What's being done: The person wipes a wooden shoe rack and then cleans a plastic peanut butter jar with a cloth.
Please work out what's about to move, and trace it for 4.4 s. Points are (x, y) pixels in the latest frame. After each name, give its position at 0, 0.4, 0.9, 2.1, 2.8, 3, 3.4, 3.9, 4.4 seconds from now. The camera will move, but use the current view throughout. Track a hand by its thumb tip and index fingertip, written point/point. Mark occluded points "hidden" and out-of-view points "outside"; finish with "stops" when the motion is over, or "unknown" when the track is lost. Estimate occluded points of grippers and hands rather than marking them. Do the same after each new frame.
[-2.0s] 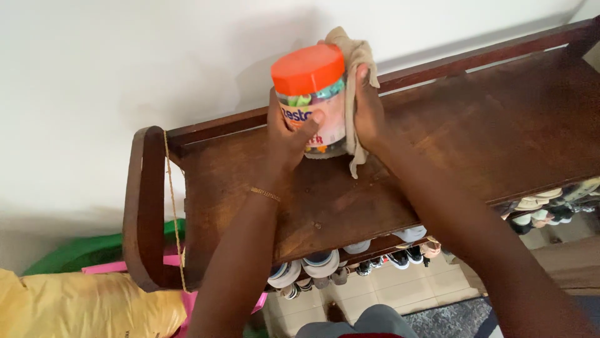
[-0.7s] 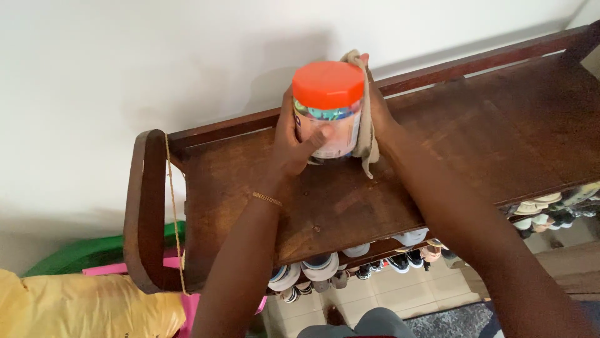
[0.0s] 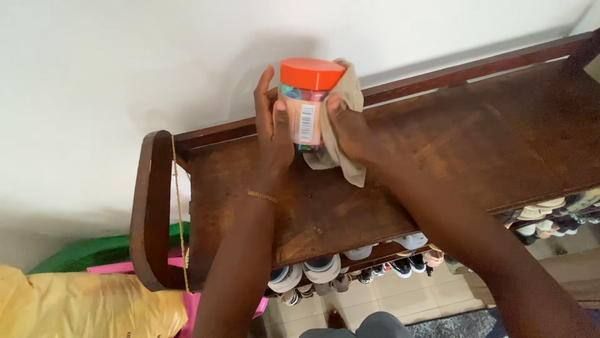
peanut butter jar with orange lid: (310, 102) (300, 101) (317, 116) (307, 114) (303, 97) (309, 97) (302, 96) (310, 105) (315, 104)
beige cloth: (346, 122) (335, 110) (351, 116) (353, 136) (347, 137) (349, 120) (321, 112) (340, 106) (345, 111)
left hand: (280, 104)/(270, 69) (284, 107)/(271, 78) (321, 136)/(302, 83) (301, 128)/(283, 90) (331, 118)/(267, 80) (335, 118)/(270, 75) (336, 116)/(275, 77) (340, 113)/(292, 72) (340, 116)/(302, 75)
right hand: (331, 100)/(321, 114) (326, 108)/(319, 74) (363, 75)/(327, 77) (352, 74)/(311, 87) (346, 84)/(324, 96) (359, 76)/(328, 80) (314, 128)/(297, 102) (332, 103)/(319, 67) (344, 81)/(335, 54)

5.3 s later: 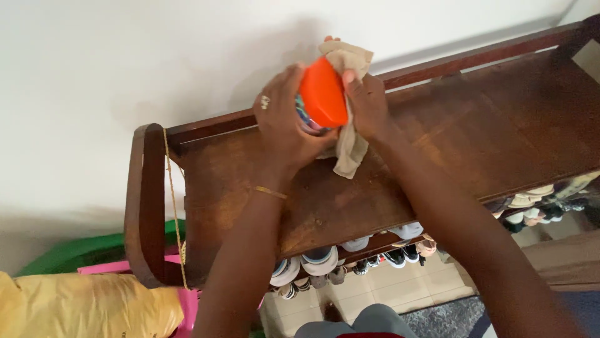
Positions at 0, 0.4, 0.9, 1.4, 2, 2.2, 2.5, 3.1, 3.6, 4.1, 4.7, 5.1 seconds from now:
peanut butter jar with orange lid: (318, 98) (306, 106) (284, 84) (316, 100) (311, 103) (312, 100) (298, 75) (326, 107) (325, 104) (311, 100) (272, 84) (310, 99)
beige cloth: (350, 108) (326, 106) (325, 108) (346, 106) (341, 108) (343, 109) (319, 113) (356, 109) (362, 129) (350, 130) (316, 100) (350, 115)
left hand: (340, 130)/(301, 68) (329, 110)/(299, 72) (327, 103)/(260, 58) (345, 127)/(299, 66) (334, 116)/(295, 66) (338, 116)/(298, 65) (331, 111)/(284, 62) (349, 141)/(322, 75) (338, 134)/(283, 61) (319, 107)/(267, 71) (283, 90)/(236, 74) (294, 100)/(284, 73)
right hand: (350, 71)/(330, 57) (316, 116)/(303, 81) (321, 125)/(302, 98) (340, 87)/(323, 52) (334, 99)/(320, 57) (335, 93)/(320, 55) (313, 133)/(290, 105) (369, 62)/(331, 66) (370, 67)/(327, 71) (364, 73)/(315, 67) (312, 108)/(304, 92) (359, 74)/(320, 76)

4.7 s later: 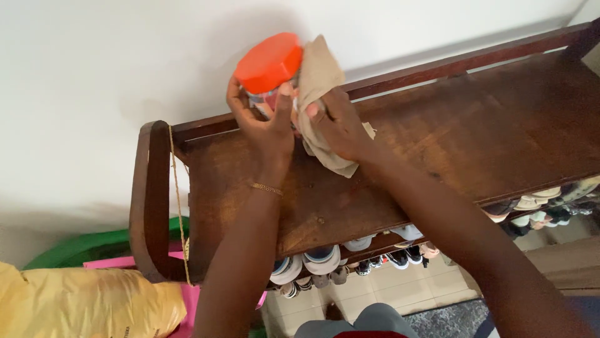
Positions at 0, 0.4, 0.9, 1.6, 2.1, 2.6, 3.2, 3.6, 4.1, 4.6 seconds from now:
peanut butter jar with orange lid: (276, 83) (313, 98) (318, 108) (325, 90) (326, 108) (291, 89) (312, 98) (320, 108) (293, 96) (307, 108)
beige cloth: (320, 99) (354, 114) (360, 128) (360, 117) (363, 119) (329, 106) (345, 101) (356, 113) (335, 127) (349, 132)
left hand: (287, 89)/(240, 73) (297, 99)/(288, 72) (283, 96)/(270, 75) (305, 98)/(287, 74) (318, 109)/(304, 78) (303, 94)/(259, 76) (308, 95)/(287, 72) (298, 99)/(302, 84) (267, 92)/(277, 88) (270, 100)/(274, 58)
right hand: (316, 107)/(307, 91) (363, 73)/(324, 75) (366, 74)/(325, 69) (372, 70)/(339, 61) (365, 66)/(341, 66) (324, 98)/(309, 89) (359, 75)/(322, 63) (371, 62)/(323, 65) (330, 89)/(305, 74) (351, 77)/(315, 67)

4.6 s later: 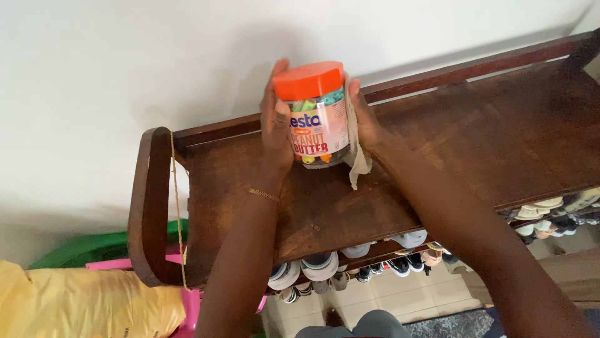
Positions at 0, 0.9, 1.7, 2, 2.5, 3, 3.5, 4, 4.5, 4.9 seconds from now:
peanut butter jar with orange lid: (315, 114) (325, 100) (309, 101) (272, 85) (314, 104) (318, 107) (311, 101) (314, 109) (329, 93) (330, 111)
beige cloth: (356, 137) (354, 120) (345, 121) (314, 123) (348, 121) (352, 130) (345, 131) (352, 137) (359, 128) (364, 134)
left hand: (280, 105)/(283, 64) (328, 112)/(297, 79) (328, 112)/(284, 80) (295, 98)/(248, 82) (322, 109)/(294, 80) (326, 114)/(295, 81) (314, 108)/(291, 80) (290, 113)/(295, 89) (302, 96)/(286, 80) (338, 128)/(318, 84)
right hand: (359, 84)/(322, 73) (368, 71)/(343, 64) (357, 79)/(326, 82) (316, 122)/(303, 72) (365, 76)/(322, 73) (369, 72)/(331, 72) (363, 82)/(318, 84) (366, 81)/(323, 75) (377, 60)/(338, 59) (381, 59)/(338, 67)

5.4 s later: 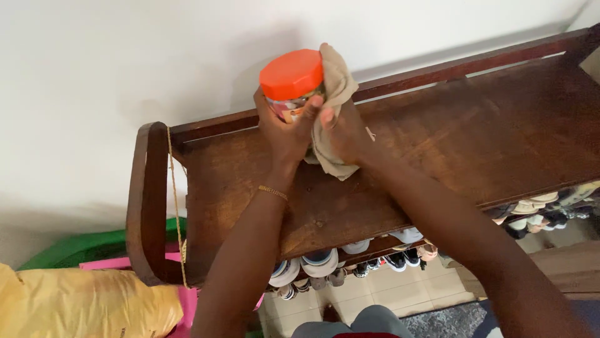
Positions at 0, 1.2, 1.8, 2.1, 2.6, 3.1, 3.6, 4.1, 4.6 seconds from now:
peanut butter jar with orange lid: (294, 89) (323, 108) (312, 116) (329, 121) (318, 119) (323, 129) (331, 119) (331, 108) (322, 115)
beige cloth: (333, 105) (355, 117) (337, 126) (358, 124) (336, 121) (336, 126) (360, 115) (368, 120) (361, 124)
left hand: (319, 99)/(277, 76) (344, 149)/(315, 78) (340, 139)/(307, 84) (346, 152)/(327, 87) (335, 136)/(310, 87) (343, 139)/(320, 97) (355, 150)/(324, 85) (353, 141)/(302, 80) (330, 121)/(302, 89)
right hand: (330, 114)/(322, 51) (365, 58)/(327, 46) (322, 115)/(301, 75) (354, 66)/(321, 80) (328, 112)/(307, 67) (328, 104)/(306, 86) (375, 60)/(320, 70) (386, 66)/(325, 62) (343, 89)/(340, 84)

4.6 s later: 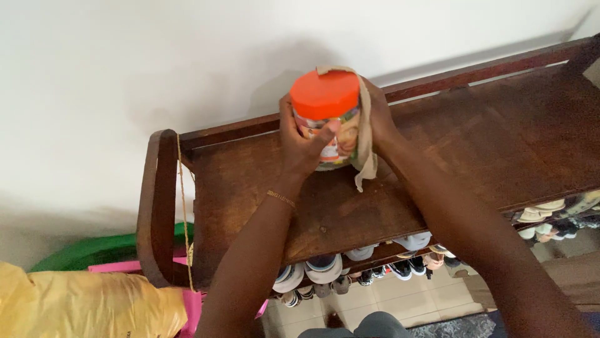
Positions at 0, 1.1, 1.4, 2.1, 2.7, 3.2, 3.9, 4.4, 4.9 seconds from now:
peanut butter jar with orange lid: (327, 117) (322, 117) (299, 101) (320, 111) (320, 111) (320, 112) (265, 92) (319, 115) (262, 90)
beige cloth: (365, 127) (365, 128) (330, 119) (360, 139) (304, 111) (354, 124) (298, 117) (361, 131) (300, 125)
left hand: (335, 123)/(307, 92) (300, 112)/(306, 85) (299, 100)/(286, 94) (280, 95)/(288, 90) (275, 100)/(294, 97) (299, 102)/(306, 99) (274, 93)/(255, 89) (304, 113)/(304, 95) (269, 93)/(250, 91)
right hand: (347, 92)/(344, 88) (368, 71)/(324, 73) (338, 96)/(326, 77) (368, 79)/(319, 92) (302, 150)/(313, 84) (374, 74)/(350, 38) (296, 140)/(295, 80) (367, 70)/(319, 71) (303, 144)/(288, 92)

